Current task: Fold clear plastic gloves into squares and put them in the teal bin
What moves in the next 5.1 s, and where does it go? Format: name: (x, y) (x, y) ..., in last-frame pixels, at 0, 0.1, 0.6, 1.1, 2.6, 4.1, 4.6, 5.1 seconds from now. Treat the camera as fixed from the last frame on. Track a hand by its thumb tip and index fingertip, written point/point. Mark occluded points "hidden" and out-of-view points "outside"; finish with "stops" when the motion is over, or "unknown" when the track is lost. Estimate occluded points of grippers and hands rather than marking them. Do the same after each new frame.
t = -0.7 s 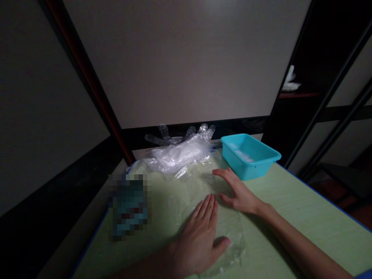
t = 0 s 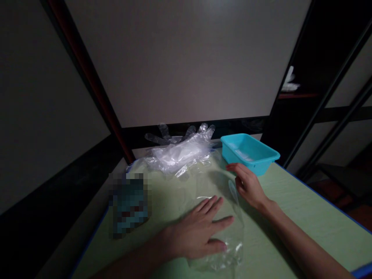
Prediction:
clear plastic glove: (218, 221) (212, 224) (209, 226) (218, 231) (218, 233) (218, 230) (218, 230) (217, 226)
left hand: (227, 252)/(237, 218) (224, 258)/(236, 223) (226, 242)/(235, 215) (234, 249)/(234, 216) (192, 202)/(196, 192) (209, 208)/(211, 189) (208, 209)/(210, 188) (199, 207)/(201, 186)
right hand: (241, 181)/(225, 172) (243, 179)/(229, 172) (235, 182)/(225, 180) (238, 177)/(229, 176) (214, 198)/(209, 178) (213, 198)/(206, 182) (212, 198)/(207, 181) (213, 195)/(208, 178)

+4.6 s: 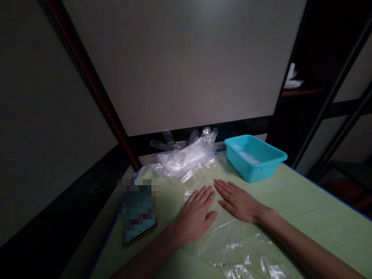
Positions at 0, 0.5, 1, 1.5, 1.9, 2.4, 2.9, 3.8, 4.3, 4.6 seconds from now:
clear plastic glove: (228, 236) (227, 232) (224, 225) (225, 226) (227, 226) (226, 224) (224, 224) stops
left hand: (216, 214)/(217, 193) (207, 213)/(207, 191) unknown
right hand: (220, 203)/(213, 185) (220, 200)/(214, 183) (220, 198)/(213, 181) (225, 190)/(217, 177) (219, 199)/(213, 182) (222, 198)/(216, 181) (226, 195)/(219, 179) (225, 190)/(221, 177) (232, 211)/(226, 187) (237, 202)/(232, 180)

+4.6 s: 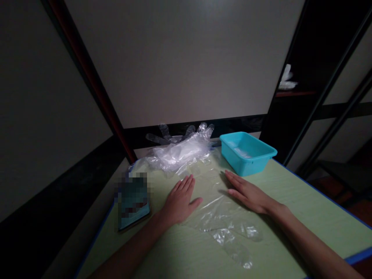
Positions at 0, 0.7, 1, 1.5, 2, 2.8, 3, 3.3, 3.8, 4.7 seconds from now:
clear plastic glove: (213, 212) (213, 212) (214, 210) (212, 209) (213, 210) (214, 211) (215, 211) (216, 211) (217, 212) (220, 216)
right hand: (228, 194)/(224, 174) (240, 202)/(236, 182) (240, 201)/(235, 182) (241, 200)/(235, 182) (241, 199)/(235, 182) (251, 199)/(242, 181) (221, 231)/(220, 197) (231, 245)/(231, 204) unknown

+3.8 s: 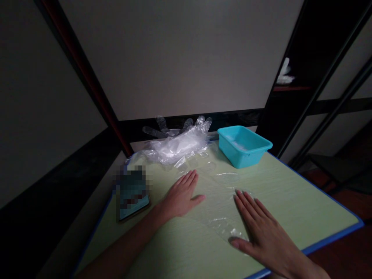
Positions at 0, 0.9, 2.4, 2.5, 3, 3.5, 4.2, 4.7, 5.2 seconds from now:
left hand: (205, 198)/(199, 176) (236, 206)/(227, 185) (177, 215)/(176, 210) (178, 215)/(176, 212) (175, 216)/(175, 216) (179, 214)/(176, 210) (179, 209)/(171, 195) (181, 216)/(178, 195) (181, 209)/(180, 210)

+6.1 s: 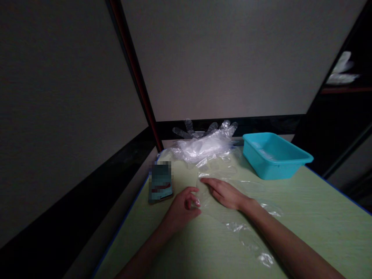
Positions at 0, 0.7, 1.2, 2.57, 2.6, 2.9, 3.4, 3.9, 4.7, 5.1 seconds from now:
left hand: (199, 212)/(200, 193) (195, 212)/(196, 193) (192, 211)/(192, 194) (227, 201)/(224, 184) (225, 200)/(222, 183) (219, 202)/(216, 184) (213, 208)/(212, 186) (210, 208)/(208, 184) (233, 190)/(227, 175) (212, 188)/(210, 175)

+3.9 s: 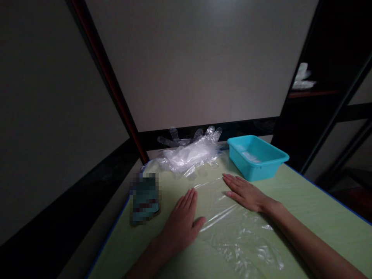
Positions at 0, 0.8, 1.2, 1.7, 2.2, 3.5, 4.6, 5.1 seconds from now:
left hand: (200, 220)/(197, 194) (222, 197)/(216, 182) (202, 198)/(199, 183) (203, 198)/(199, 183) (204, 199)/(198, 183) (209, 194)/(204, 180) (205, 195)/(199, 180) (263, 210)/(251, 187)
right hand: (227, 195)/(221, 178) (231, 191)/(224, 178) (230, 188)/(225, 177) (227, 189)/(222, 175) (228, 188)/(224, 175) (238, 183)/(232, 170) (252, 209)/(244, 189) (252, 210)/(244, 190)

